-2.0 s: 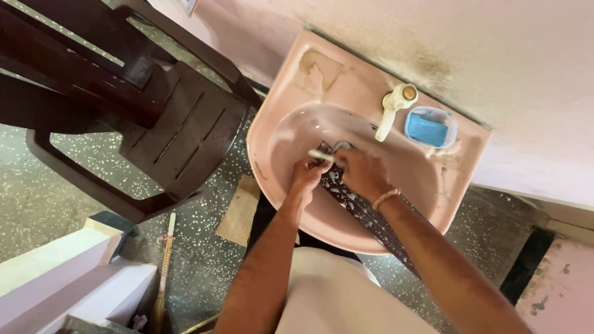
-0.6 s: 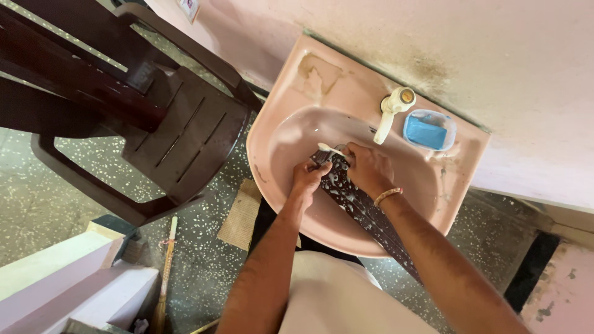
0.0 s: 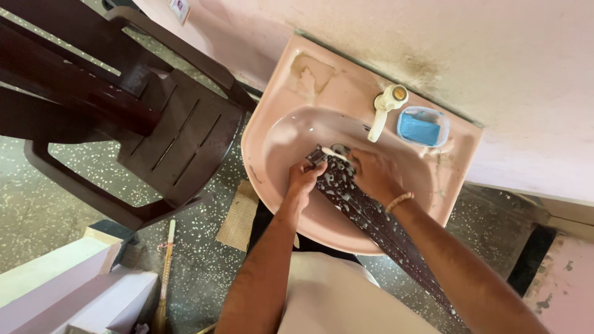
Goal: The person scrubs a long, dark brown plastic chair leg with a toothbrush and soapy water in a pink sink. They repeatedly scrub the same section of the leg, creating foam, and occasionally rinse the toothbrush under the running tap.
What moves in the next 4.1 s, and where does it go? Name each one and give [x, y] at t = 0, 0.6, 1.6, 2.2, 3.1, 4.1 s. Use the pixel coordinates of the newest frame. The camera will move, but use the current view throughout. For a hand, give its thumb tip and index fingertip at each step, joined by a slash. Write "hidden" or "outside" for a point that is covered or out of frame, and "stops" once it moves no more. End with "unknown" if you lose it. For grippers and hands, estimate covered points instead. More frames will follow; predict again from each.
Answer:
long dark brown blade-shaped piece (chair leg): [384, 230] [388, 228] [404, 220] stops
white and green toothbrush: [346, 160] [356, 175] [353, 162] [341, 161] [338, 181] [332, 182]
left hand: [326, 164]/[321, 169] [318, 160]/[314, 165] [306, 157]/[311, 164] [306, 158]/[308, 162] [309, 160]/[314, 162] [302, 152]/[315, 162]
right hand: [359, 164]/[351, 163] [365, 181]/[358, 183] [357, 172]/[349, 168] [358, 169]/[349, 161] [350, 186]/[344, 183] [345, 186]/[338, 181]

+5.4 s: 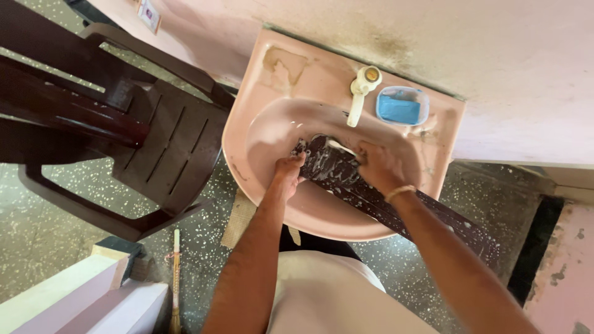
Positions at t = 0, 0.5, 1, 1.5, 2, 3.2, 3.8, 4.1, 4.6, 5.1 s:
long dark brown blade-shaped piece (chair leg): [386, 206] [386, 205] [399, 198] [395, 205] [378, 193] [394, 202] [398, 209] [405, 211] [388, 205] [384, 204]
white and green toothbrush: [354, 154] [363, 157] [383, 166] [349, 195] [347, 182] [328, 154] [339, 156] [342, 162] [347, 152] [345, 148]
left hand: [305, 154]/[305, 158] [304, 154]/[303, 156] [287, 138]/[291, 148] [295, 140]/[298, 139] [292, 153]/[300, 157] [321, 169]/[310, 130] [331, 168]/[312, 128] stops
right hand: [364, 161]/[358, 159] [373, 166]/[369, 162] [393, 181]/[391, 168] [359, 206]/[359, 192] [340, 192]/[349, 188] [330, 159]/[328, 154] [348, 166]/[340, 158] [355, 167]/[344, 160] [357, 152]/[353, 151] [353, 151]/[349, 149]

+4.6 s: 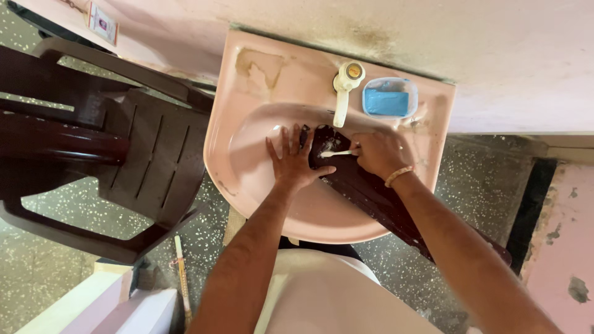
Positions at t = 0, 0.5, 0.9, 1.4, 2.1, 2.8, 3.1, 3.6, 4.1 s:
long dark brown blade-shaped piece (chair leg): [395, 202] [392, 202] [391, 206] [391, 207] [394, 206] [400, 220] [393, 221] [362, 218] [369, 203]
white and green toothbrush: [348, 152] [345, 149] [341, 148] [350, 148] [343, 146] [354, 146] [349, 145] [322, 150] [322, 147]
left hand: [334, 171]/[310, 129] [333, 171]/[311, 130] [334, 172]/[312, 129] [334, 172]/[310, 130] [332, 173]/[313, 134] [327, 166]/[304, 152] [327, 155]/[296, 149] [288, 126]/[280, 138] [277, 127]/[284, 145]
right hand: [357, 151]/[354, 151] [353, 151]/[349, 149] [352, 151]/[350, 146] [357, 153]/[357, 149] [352, 151]/[349, 150] [357, 154]/[359, 148] [350, 149]/[353, 143] [327, 155]/[328, 149] [334, 151]/[328, 148]

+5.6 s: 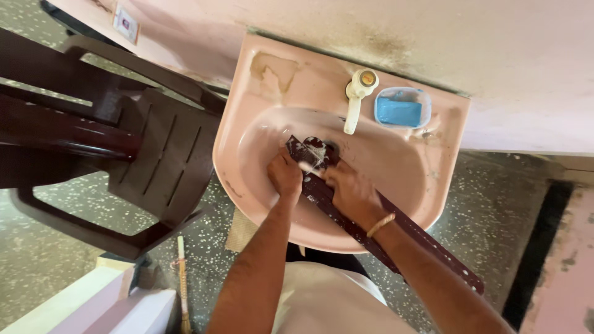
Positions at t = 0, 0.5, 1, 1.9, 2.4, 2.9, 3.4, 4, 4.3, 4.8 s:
long dark brown blade-shaped piece (chair leg): [379, 223] [385, 228] [398, 226] [400, 231] [398, 228] [392, 226] [392, 227] [391, 226] [394, 225] [389, 222]
white and green toothbrush: [322, 174] [323, 177] [330, 167] [326, 158] [321, 156] [310, 165] [321, 153] [307, 164] [312, 163] [333, 158]
left hand: [282, 143]/[290, 159] [292, 146]/[297, 153] [302, 152]/[304, 156] [299, 153]/[302, 161] [300, 153]/[303, 157] [312, 164]/[303, 152] [310, 163]/[306, 158] [310, 160]/[300, 155] [309, 160]/[305, 159] [305, 158]/[302, 155]
right hand: [341, 167]/[335, 167] [336, 181]/[328, 179] [336, 174]/[330, 172] [333, 169]/[328, 166] [325, 163]/[322, 157] [323, 168]/[318, 165] [329, 163]/[324, 161] [325, 167]/[317, 164] [322, 168]/[315, 164] [337, 164]/[333, 163]

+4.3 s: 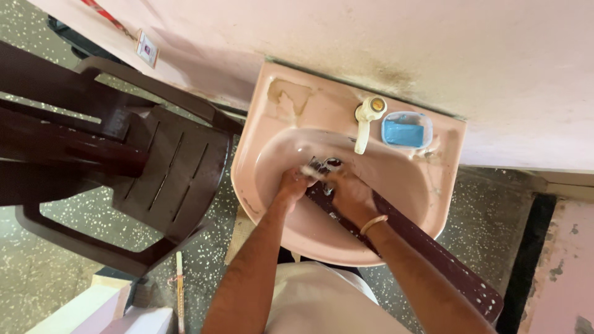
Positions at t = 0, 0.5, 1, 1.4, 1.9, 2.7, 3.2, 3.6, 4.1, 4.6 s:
long dark brown blade-shaped piece (chair leg): [401, 236] [395, 232] [388, 233] [391, 233] [388, 231] [395, 234] [396, 233] [393, 231] [393, 231] [397, 224]
white and green toothbrush: [325, 179] [344, 175] [355, 170] [341, 178] [342, 171] [339, 179] [352, 192] [354, 191] [341, 206] [326, 209]
left hand: [318, 175]/[314, 174] [313, 174]/[310, 170] [316, 174]/[312, 171] [316, 172]/[312, 167] [316, 173]/[311, 169] [318, 174]/[313, 169] [316, 170]/[310, 164] [314, 173]/[308, 163] [310, 168]/[304, 164] [303, 162]/[307, 166]
right hand: [335, 184]/[328, 180] [349, 180]/[345, 179] [360, 176]/[355, 170] [350, 178]/[345, 174] [347, 177]/[340, 173] [353, 183]/[343, 173] [362, 194]/[354, 186] [370, 200]/[357, 189] [360, 210]/[346, 200] [338, 211]/[327, 203]

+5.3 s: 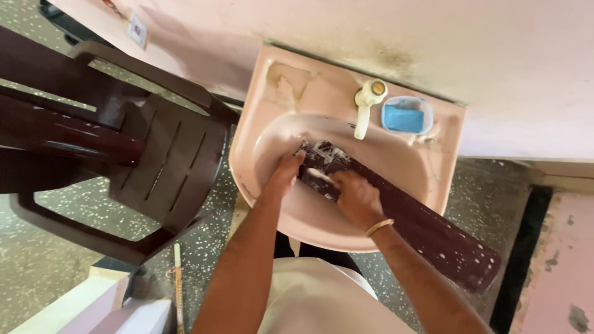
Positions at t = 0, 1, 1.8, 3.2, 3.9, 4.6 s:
long dark brown blade-shaped piece (chair leg): [397, 212] [402, 216] [403, 214] [401, 205] [399, 190] [383, 183]
white and green toothbrush: [330, 181] [329, 177] [323, 183] [337, 193] [360, 166] [377, 161]
left hand: [305, 150]/[308, 150] [304, 149]/[307, 153] [306, 151]/[308, 153] [305, 148]/[308, 153] [315, 157]/[303, 148] [296, 153]/[290, 146]
right hand: [338, 192]/[328, 181] [337, 189]/[326, 176] [332, 195]/[320, 181] [344, 199]/[340, 192] [367, 172]/[364, 174] [380, 166]/[382, 162]

